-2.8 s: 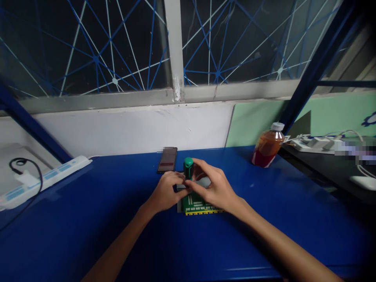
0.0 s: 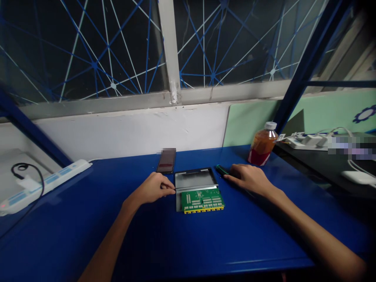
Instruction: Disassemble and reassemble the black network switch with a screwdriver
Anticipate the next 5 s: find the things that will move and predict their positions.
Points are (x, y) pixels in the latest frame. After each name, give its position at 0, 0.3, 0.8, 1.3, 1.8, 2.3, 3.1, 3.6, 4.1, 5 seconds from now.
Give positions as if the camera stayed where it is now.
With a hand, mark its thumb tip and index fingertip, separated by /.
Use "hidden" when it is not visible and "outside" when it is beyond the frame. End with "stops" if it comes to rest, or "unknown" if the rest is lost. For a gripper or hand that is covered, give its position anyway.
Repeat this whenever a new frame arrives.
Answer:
black switch base with green circuit board and yellow ports: (200, 200) (200, 200) (200, 200) (201, 202) (201, 204) (201, 202) (200, 190) (201, 183) (201, 178) (198, 183)
left hand: (174, 192)/(176, 193) (175, 194)/(176, 194) (179, 191)/(181, 189) (179, 193)/(182, 193) (181, 197)/(181, 196) (180, 192)/(181, 198) (180, 191)/(179, 200) (176, 170)/(175, 187) (183, 178)/(181, 186) (183, 186)/(177, 192)
right hand: (227, 175)/(235, 176) (228, 171)/(232, 164) (229, 176)/(229, 170) (228, 176)/(228, 171) (230, 174)/(230, 168) (228, 176)/(224, 176) (221, 192)/(214, 185) (221, 182)/(221, 186) (215, 186)/(218, 160) (212, 194)/(212, 171)

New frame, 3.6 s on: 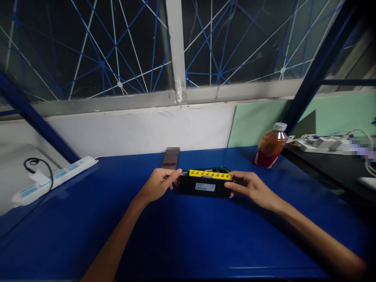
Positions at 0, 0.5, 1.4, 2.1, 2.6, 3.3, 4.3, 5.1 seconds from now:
left hand: (181, 170)/(179, 187) (187, 178)/(185, 185) (187, 186)/(181, 191) (188, 186)/(183, 184) (190, 191)/(185, 183) (187, 200)/(184, 189) (190, 200)/(187, 178) (190, 203)/(188, 181)
right hand: (227, 184)/(226, 187) (220, 187)/(223, 161) (216, 195)/(217, 171) (216, 196)/(214, 172) (217, 195)/(214, 172) (215, 196)/(213, 174) (219, 193)/(218, 168) (221, 203)/(219, 179)

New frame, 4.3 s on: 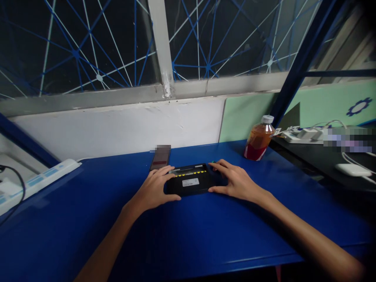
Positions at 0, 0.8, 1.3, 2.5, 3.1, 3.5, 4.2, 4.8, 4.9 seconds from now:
right hand: (210, 189)/(208, 164) (212, 200)/(209, 175) (209, 190)/(205, 168) stops

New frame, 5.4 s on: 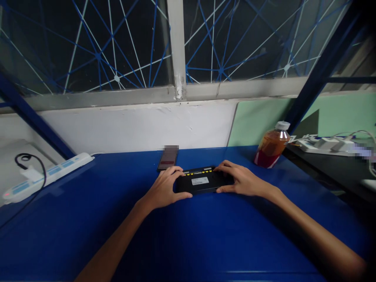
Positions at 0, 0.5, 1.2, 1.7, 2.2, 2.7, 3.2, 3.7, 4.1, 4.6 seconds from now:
left hand: (191, 196)/(187, 177) (189, 200)/(187, 175) (186, 200)/(188, 176) (186, 199)/(188, 176) (187, 199)/(188, 175) (189, 198)/(188, 175) (188, 199)/(188, 173) (187, 198)/(188, 175) (184, 202)/(183, 173) (184, 199)/(180, 179)

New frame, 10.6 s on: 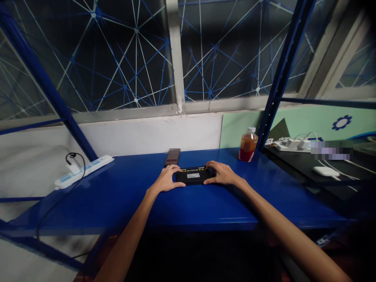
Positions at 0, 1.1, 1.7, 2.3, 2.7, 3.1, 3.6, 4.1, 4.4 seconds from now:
right hand: (205, 183)/(206, 170) (205, 183)/(206, 170) (205, 183)/(206, 169) (205, 183)/(205, 170) (205, 183)/(204, 169) (206, 183)/(205, 170) (201, 186)/(200, 168) (193, 187)/(192, 170) (193, 186)/(192, 171)

